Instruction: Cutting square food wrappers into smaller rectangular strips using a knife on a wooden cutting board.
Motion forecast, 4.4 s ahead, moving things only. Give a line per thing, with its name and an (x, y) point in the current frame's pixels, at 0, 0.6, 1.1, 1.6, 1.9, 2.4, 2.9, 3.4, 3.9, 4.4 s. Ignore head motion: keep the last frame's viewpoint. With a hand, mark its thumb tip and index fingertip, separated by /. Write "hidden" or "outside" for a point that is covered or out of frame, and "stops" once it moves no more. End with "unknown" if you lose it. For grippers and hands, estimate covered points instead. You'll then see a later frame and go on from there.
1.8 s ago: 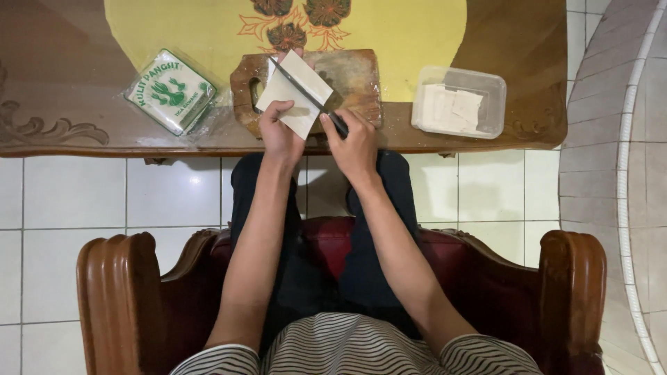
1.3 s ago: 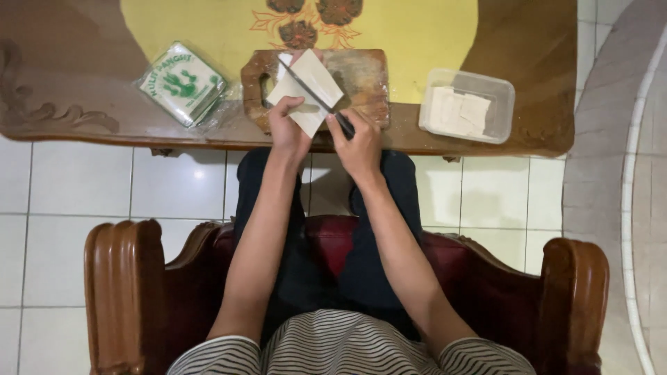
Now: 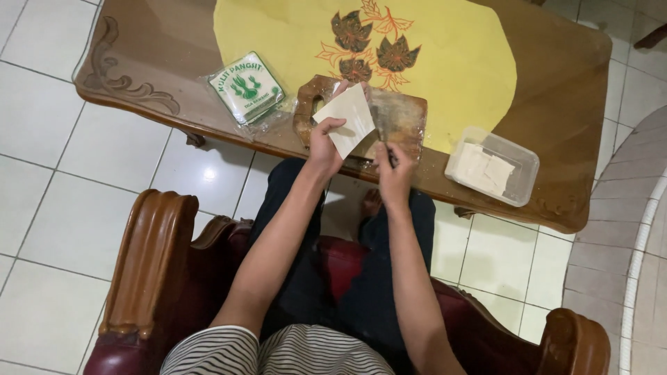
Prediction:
black-handled knife: (381, 132) (363, 136) (378, 130) (363, 140) (380, 133) (359, 141) (374, 131) (372, 134) (369, 136) (380, 130)
left hand: (347, 108)/(355, 91) (352, 116)/(359, 99) (354, 110)/(359, 92) (354, 120)/(361, 108) (358, 104)/(364, 90) (355, 106)/(364, 91) (352, 102)/(360, 85) (355, 103)/(364, 83) (357, 112)/(365, 98) (354, 107)/(364, 93)
right hand: (379, 143)/(374, 148) (365, 150)/(364, 157) (381, 146)/(373, 156) (366, 150)/(363, 158) (381, 144)/(374, 154) (360, 152)/(361, 155) (373, 145)/(372, 150) (375, 146)/(369, 154) (370, 147)/(367, 156) (381, 145)/(377, 152)

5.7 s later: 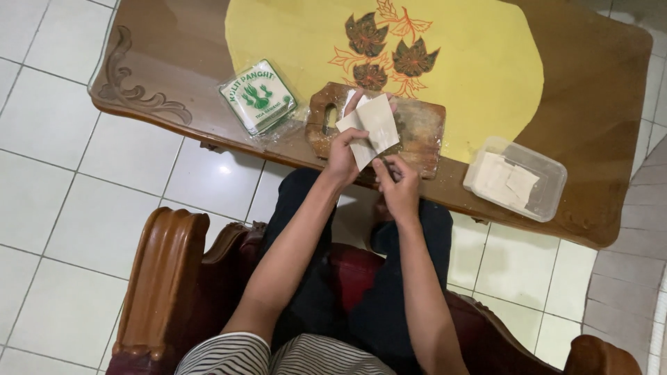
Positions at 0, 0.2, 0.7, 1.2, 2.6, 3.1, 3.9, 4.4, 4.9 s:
black-handled knife: (376, 149) (388, 142) (384, 142) (387, 143) (382, 145) (381, 145) (384, 141) (371, 146) (386, 134)
left hand: (370, 113)/(383, 94) (368, 114)/(379, 98) (368, 109)/(380, 94) (371, 109)/(384, 96) (371, 114)/(382, 91) (366, 119)/(376, 89) (367, 115)/(379, 100) (360, 120)/(371, 105) (364, 110)/(376, 93)
right hand: (375, 160)/(375, 165) (390, 152)/(385, 160) (384, 155)/(381, 162) (388, 153)/(384, 160) (382, 156)/(379, 163) (383, 156)/(380, 162) (385, 152)/(384, 155) (374, 157)/(374, 161) (388, 153)/(387, 161)

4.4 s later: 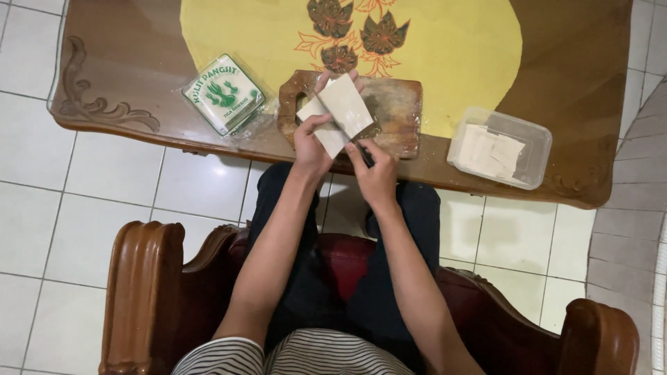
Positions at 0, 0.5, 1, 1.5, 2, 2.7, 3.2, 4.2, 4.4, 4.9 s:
black-handled knife: (345, 132) (359, 118) (344, 130) (362, 117) (352, 123) (361, 119) (351, 127) (350, 125) (361, 118) (353, 122)
left hand: (329, 106)/(339, 89) (329, 96)/(340, 76) (330, 97)/(344, 78) (325, 94)/(336, 73) (321, 107)/(317, 64) (322, 108)/(315, 65) (320, 94)/(327, 68) (314, 91)/(326, 72) (321, 105)/(320, 68) (329, 90)/(338, 71)
right hand: (349, 143)/(350, 147) (364, 138)/(364, 145) (347, 141)/(353, 143) (359, 136)/(367, 137) (357, 142)/(356, 146) (364, 135)/(363, 143) (351, 141)/(357, 147) (356, 137)/(355, 148) (363, 134)/(363, 142) (355, 137)/(358, 143)

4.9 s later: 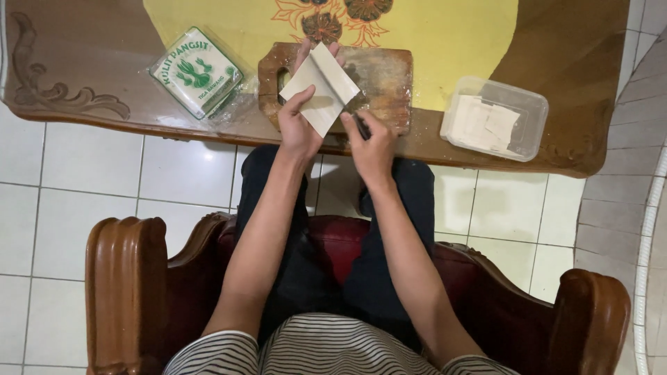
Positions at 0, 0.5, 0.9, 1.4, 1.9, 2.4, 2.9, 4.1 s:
black-handled knife: (341, 99) (356, 95) (358, 95) (350, 95) (357, 96) (363, 98) (340, 96) (357, 98)
left hand: (312, 65)/(321, 43) (311, 69)/(319, 51) (311, 69)/(320, 52) (303, 79)/(305, 42) (303, 68)/(312, 46) (308, 71)/(316, 47) (314, 84)/(321, 47) (328, 83)/(340, 66)
right hand: (344, 115)/(347, 122) (354, 108)/(359, 114) (358, 107)/(357, 114) (351, 113)/(349, 123) (357, 112)/(356, 118) (364, 108)/(359, 118) (348, 115)/(350, 116) (358, 111)/(357, 120)

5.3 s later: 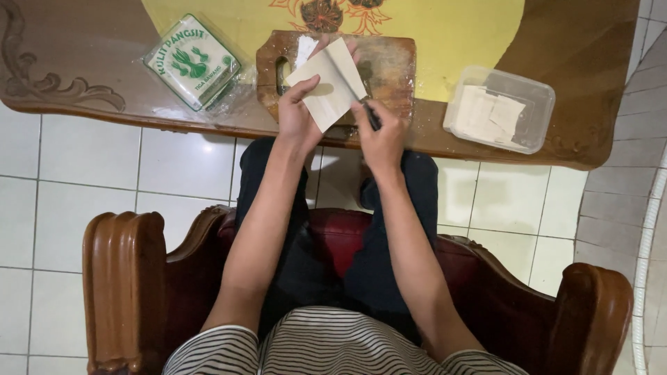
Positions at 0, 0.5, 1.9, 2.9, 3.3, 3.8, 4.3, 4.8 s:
stack of square wonton wrappers: (326, 84) (326, 84) (314, 75) (314, 75) (314, 75) (311, 75) (314, 74) (318, 76)
black-handled knife: (353, 91) (358, 90) (356, 87) (339, 82) (337, 85) (328, 88) (347, 79) (340, 94)
left hand: (321, 69)/(332, 55) (321, 76)/(330, 36) (303, 70)/(299, 36) (302, 70)/(304, 29) (301, 66)/(302, 29) (301, 67)/(299, 30) (303, 68)/(300, 32) (307, 68)/(305, 28)
right hand: (353, 102)/(357, 110) (358, 105)/(359, 121) (360, 105)/(355, 115) (345, 109)/(345, 121) (342, 112)/(342, 128) (338, 113)/(335, 124) (352, 103)/(351, 126) (342, 112)/(345, 106)

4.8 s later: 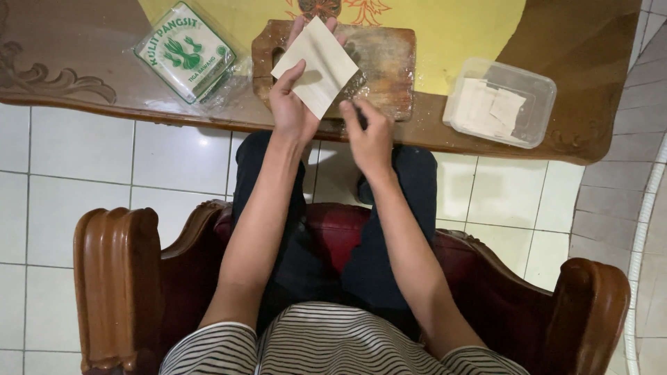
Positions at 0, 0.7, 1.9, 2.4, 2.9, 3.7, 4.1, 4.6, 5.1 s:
stack of square wonton wrappers: (316, 67) (321, 70) (344, 81) (322, 57) stops
black-handled knife: (339, 86) (350, 80) (420, 52) (334, 82) (351, 73) (340, 80) (353, 72) (336, 80) (343, 79)
left hand: (304, 59)/(302, 17) (312, 62)/(314, 28) (338, 69)/(356, 78) (302, 52)/(346, 33) (304, 51)/(348, 34) (306, 51)/(351, 35) (304, 51)/(349, 33) (305, 52)/(350, 36) (308, 34)/(344, 33)
right hand: (341, 104)/(343, 98) (351, 98)/(350, 98) (383, 83)/(390, 80) (348, 110)/(338, 119) (363, 101)/(359, 97) (353, 105)/(350, 101) (366, 99)/(363, 94) (348, 105)/(347, 99) (355, 97)/(348, 95)

